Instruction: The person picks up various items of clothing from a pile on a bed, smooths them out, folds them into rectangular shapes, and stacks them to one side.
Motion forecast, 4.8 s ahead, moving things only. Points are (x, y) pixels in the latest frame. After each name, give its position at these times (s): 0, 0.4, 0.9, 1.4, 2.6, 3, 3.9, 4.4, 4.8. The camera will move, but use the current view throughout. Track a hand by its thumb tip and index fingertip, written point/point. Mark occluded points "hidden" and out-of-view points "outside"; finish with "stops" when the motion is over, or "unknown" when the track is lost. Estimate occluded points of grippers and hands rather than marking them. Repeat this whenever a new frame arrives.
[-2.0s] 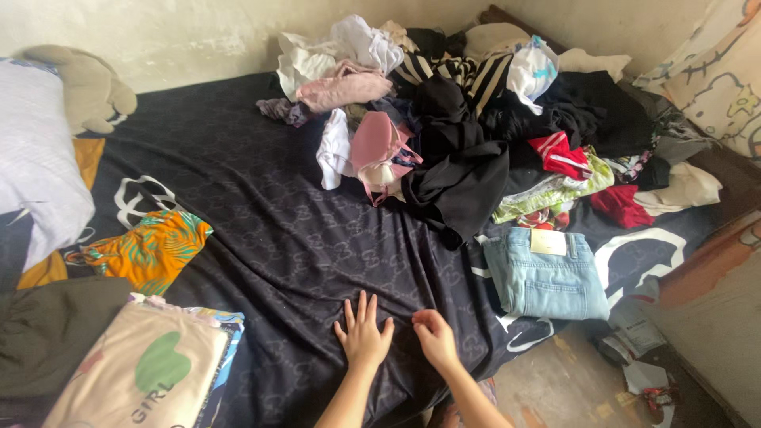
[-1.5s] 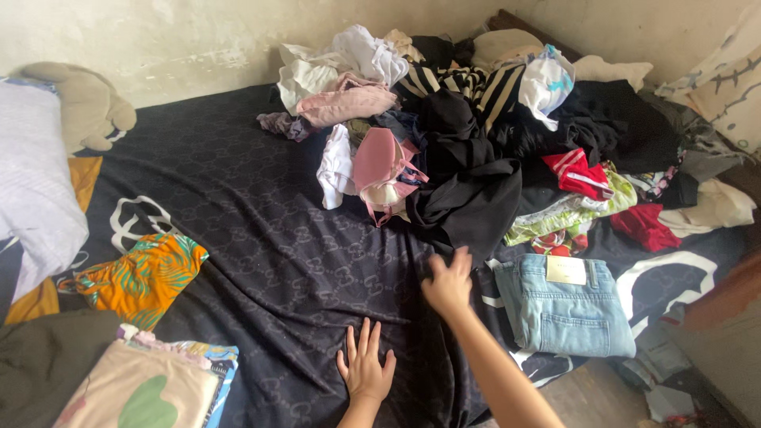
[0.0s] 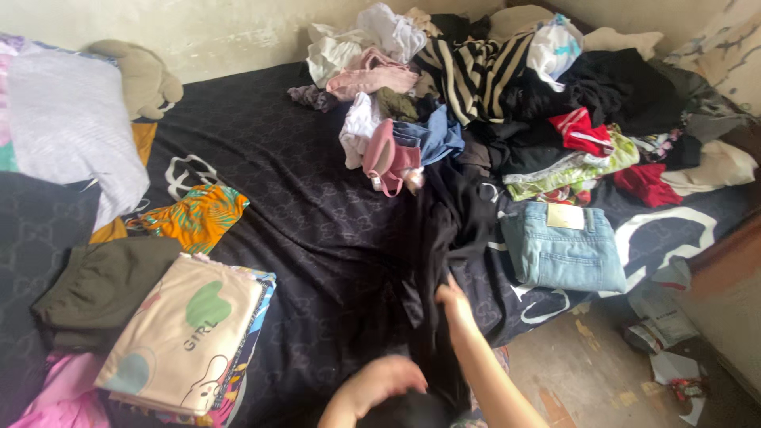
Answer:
black trousers: (438, 279) (406, 296) (433, 336) (359, 291) (408, 289) (404, 309) (398, 322) (392, 324) (399, 324)
left hand: (407, 384)/(417, 386) (377, 332)/(383, 329) (400, 379)/(408, 368) (299, 287)/(331, 262) (318, 213)/(318, 208) (294, 240)/(299, 255) (331, 281)/(318, 271) (311, 270)/(308, 259) (328, 267)/(318, 259)
right hand: (437, 295)/(430, 262) (417, 364)/(411, 354) (449, 308)/(438, 299) (434, 348)/(435, 328) (480, 197)/(489, 193) (475, 220)/(493, 220) (415, 282)/(418, 268) (409, 262)/(409, 251) (430, 256)/(442, 243)

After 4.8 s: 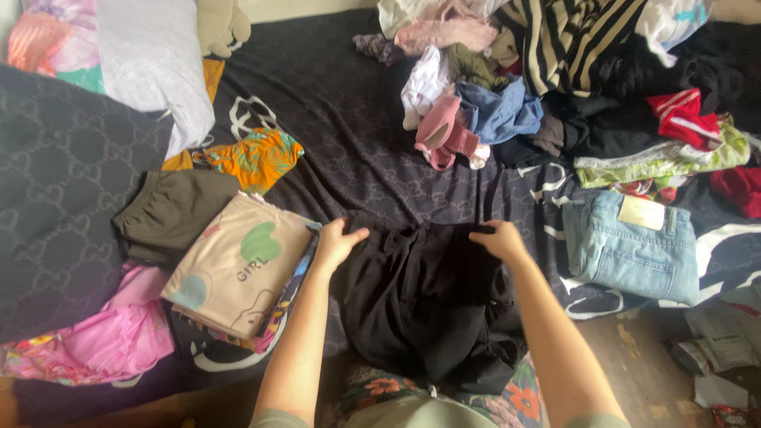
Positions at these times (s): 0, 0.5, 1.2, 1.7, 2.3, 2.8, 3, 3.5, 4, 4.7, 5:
black trousers: (428, 300) (492, 101) (532, 88) (473, 139) (469, 216) (531, 167) (553, 139) (531, 154) (425, 258) (462, 114) (450, 163)
left hand: (365, 232)/(356, 222) outside outside outside outside (465, 189)/(447, 165) (545, 253)/(521, 232) (413, 218)/(416, 218) (408, 144)/(439, 139) outside (396, 58)/(392, 63)
right hand: (472, 237)/(487, 225) outside outside outside (499, 53)/outside outside outside outside (510, 237)/(473, 274) outside (579, 60)/(592, 72)

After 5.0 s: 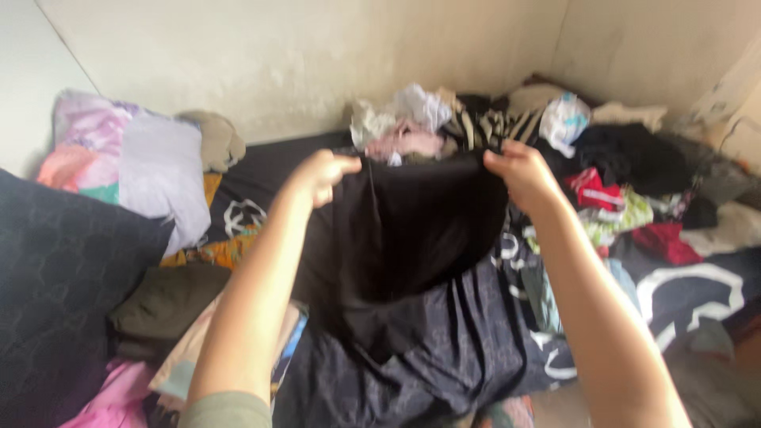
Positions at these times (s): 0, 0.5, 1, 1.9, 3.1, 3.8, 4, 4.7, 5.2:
black trousers: (410, 232) (417, 220) (392, 193) (420, 233) (438, 209) (406, 196) (407, 225) (417, 240) (422, 165)
left hand: (360, 162)/(359, 166) (340, 115)/(348, 113) (350, 50)/(342, 73) (351, 140)/(338, 148) (344, 100)/(339, 77) (328, 121)/(327, 115) (341, 160)/(334, 169) (352, 171)/(344, 171) (323, 62)/(327, 69)
right hand: (484, 154)/(497, 160) (499, 127)/(497, 133) (491, 121)/(490, 113) (503, 105)/(505, 110) (509, 88)/(523, 86) (481, 105)/(482, 104) (470, 155)/(490, 160) (487, 176)/(492, 173) (514, 57)/(515, 47)

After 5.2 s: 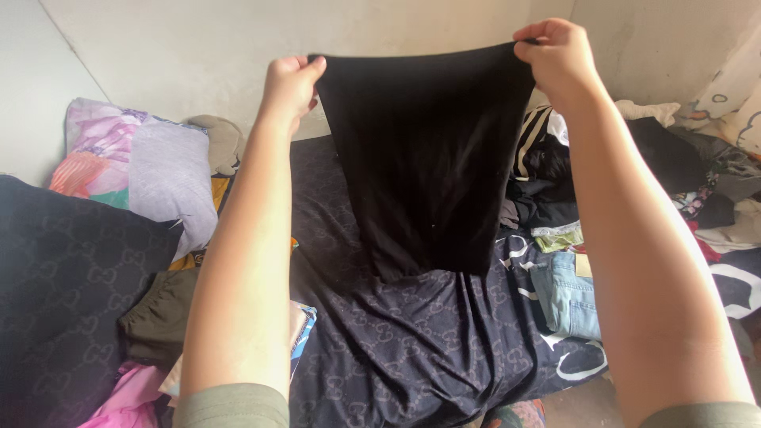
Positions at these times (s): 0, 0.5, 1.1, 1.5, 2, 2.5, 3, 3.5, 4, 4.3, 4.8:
black trousers: (426, 160) (431, 200) (420, 242) (447, 354) (455, 398) (443, 340) (432, 333) (437, 331) (433, 345) stops
left hand: (323, 59)/(327, 66) (339, 96)/(334, 94) (338, 258)/(333, 263) outside outside (380, 305)/(365, 291) (400, 314)/(391, 303) (423, 341)/(409, 318) (392, 347)/(374, 355) (392, 343)/(388, 345) (391, 343)/(397, 354)
right hand: (518, 47)/(519, 36) (506, 77)/(506, 63) (540, 237)/(536, 233) outside outside (502, 298)/(506, 279) (451, 313)/(454, 293) (443, 326)/(447, 299) (483, 354)/(511, 355) (479, 349)/(494, 345) (480, 356)/(506, 353)

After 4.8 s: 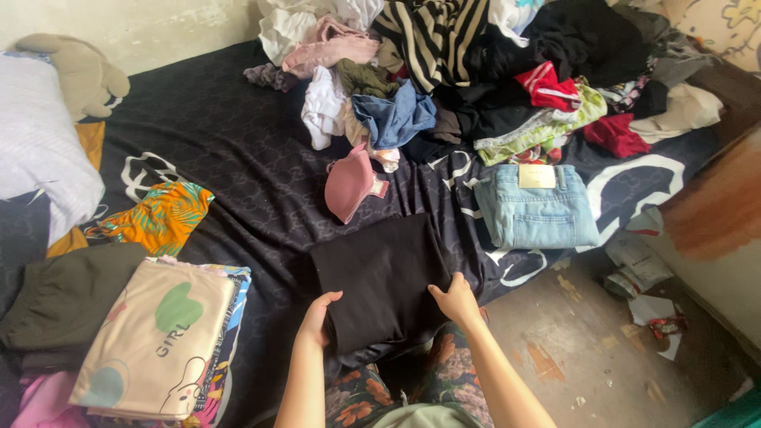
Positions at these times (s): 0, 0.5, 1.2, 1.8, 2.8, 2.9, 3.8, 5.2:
black trousers: (380, 283) (376, 312) (447, 336) (550, 203) (471, 164) (526, 172) (610, 189) (624, 174)
pink bra: (350, 183) (350, 183) (350, 183) (350, 183) (350, 183) (350, 183) (350, 183) (355, 223)
left hand: (339, 292)/(349, 300) (329, 329)/(346, 330) (418, 336)/(440, 325) (574, 168)/(593, 156) (526, 135)/(532, 109) (567, 132)/(579, 108) (593, 196)/(585, 201) (336, 286)/(327, 285)
right hand: (431, 287)/(456, 279) (446, 324)/(439, 326) (551, 348)/(523, 326) (623, 175)/(631, 161) (560, 200)/(540, 187) (676, 155)/(617, 146) (654, 190)/(681, 201) (358, 177)/(371, 160)

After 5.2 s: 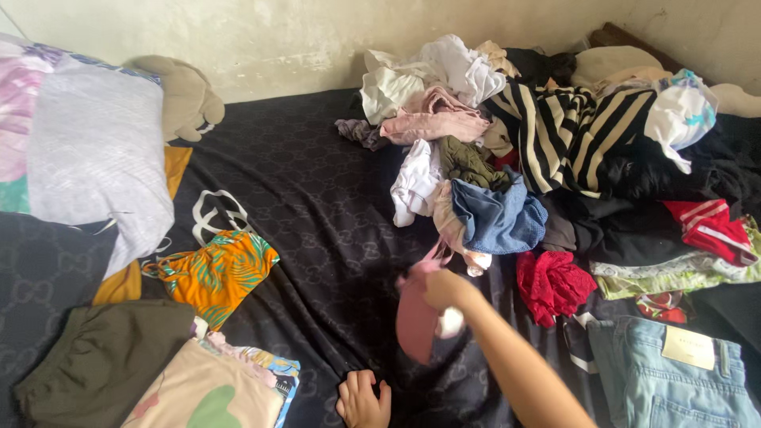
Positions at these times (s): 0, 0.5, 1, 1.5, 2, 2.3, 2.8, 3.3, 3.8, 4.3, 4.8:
pink bra: (421, 309) (421, 125) stops
cream printed garment: (457, 232) (457, 232) (437, 248) (431, 254) (441, 328) (479, 346) outside outside (545, 375) (637, 423) (508, 398)
left hand: (384, 386)/(374, 381) (386, 382)/(377, 377) (383, 379)/(374, 379) (381, 379)/(372, 379) (395, 374)/(387, 370) (367, 367)/(381, 353) outside/(480, 407) (287, 330)/(296, 302) (269, 215)/(266, 193) (247, 124)/(316, 93) (391, 193)/(366, 162)
right hand: (438, 258)/(457, 241) (443, 248)/(454, 234) (500, 174)/(494, 178) (447, 258)/(451, 255) (497, 257)/(494, 255) (649, 249)/(661, 262) (643, 391)/(661, 404) outside outside outside outside

